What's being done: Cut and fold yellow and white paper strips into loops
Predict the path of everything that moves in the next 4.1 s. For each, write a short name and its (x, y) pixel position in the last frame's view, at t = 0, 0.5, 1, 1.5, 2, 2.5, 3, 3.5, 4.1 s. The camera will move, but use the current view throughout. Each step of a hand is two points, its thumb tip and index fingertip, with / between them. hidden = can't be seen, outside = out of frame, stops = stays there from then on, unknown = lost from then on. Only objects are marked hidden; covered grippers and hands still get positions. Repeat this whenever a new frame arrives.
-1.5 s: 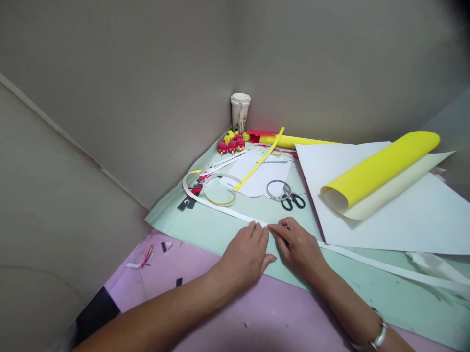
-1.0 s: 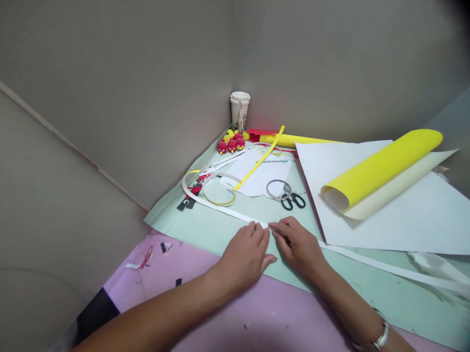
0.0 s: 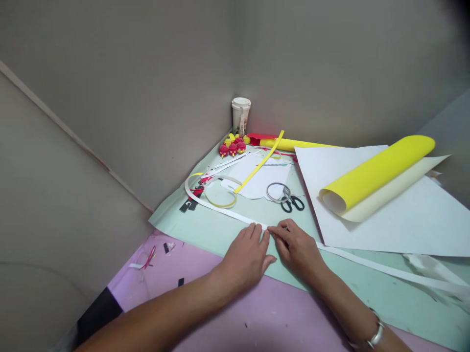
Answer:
white paper strip with yellow backing: (369, 264) (369, 264) (369, 264) (369, 264) (369, 264) (369, 264) (361, 273) (405, 221) (361, 260)
right hand: (277, 235)/(268, 229) (277, 235)/(267, 229) (277, 235)/(269, 226) (280, 235)/(275, 234) (280, 235)/(274, 232) (293, 229)/(286, 224) (295, 237)/(300, 241) (429, 170)/(449, 164) (343, 279)/(333, 265)

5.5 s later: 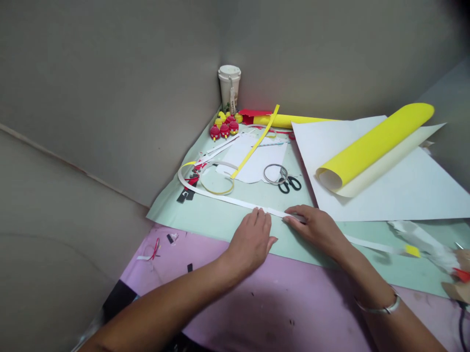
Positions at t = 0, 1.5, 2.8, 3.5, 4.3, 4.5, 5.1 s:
right hand: (289, 218)/(286, 214) (279, 220)/(271, 213) stops

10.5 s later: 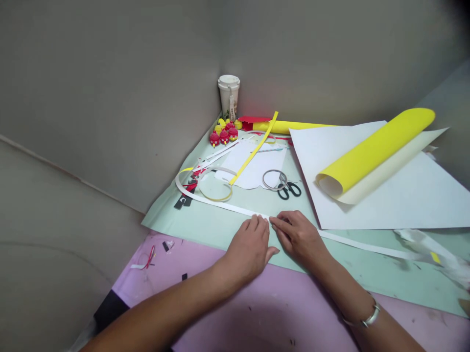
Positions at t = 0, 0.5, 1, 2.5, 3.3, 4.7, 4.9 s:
right hand: (278, 227)/(268, 220) (278, 227)/(268, 220) (278, 227)/(268, 220) (275, 225)/(264, 219) (276, 224)/(269, 221) (276, 217)/(269, 214) (277, 193)/(273, 190)

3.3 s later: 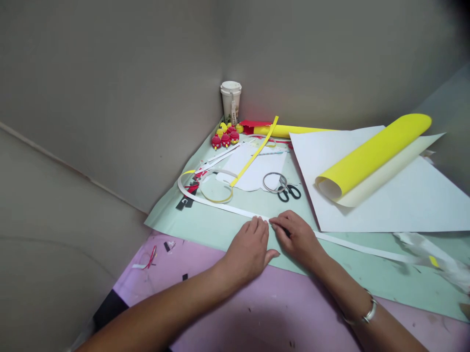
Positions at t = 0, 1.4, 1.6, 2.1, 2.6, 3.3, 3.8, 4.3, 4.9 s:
thin roll of tape: (275, 182) (275, 182) (274, 183) (286, 193) (291, 226) (295, 224) (293, 226) (280, 214) (290, 216)
right hand: (276, 225)/(269, 223) (276, 218)/(269, 216) (277, 195)/(273, 192) (306, 194)/(299, 197) (302, 221)/(295, 226) (282, 225)/(280, 226) (279, 232)/(275, 226) (282, 226)/(272, 218) (295, 213)/(295, 227)

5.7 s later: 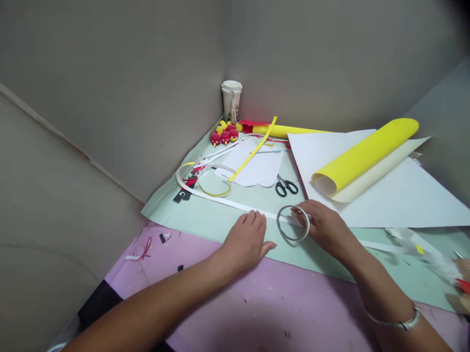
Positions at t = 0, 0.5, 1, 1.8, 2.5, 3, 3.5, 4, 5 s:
thin roll of tape: (293, 223) (293, 227) (282, 219) (280, 218) (291, 221) (280, 224) (279, 223) (283, 223) (281, 213)
right hand: (298, 214)/(293, 213) (288, 236)/(290, 237) (291, 223)/(292, 227) (291, 222)/(290, 223) (297, 212)/(286, 210) (285, 228)/(275, 225) (283, 236)/(279, 238) (289, 220)/(281, 222) (292, 215)/(281, 212)

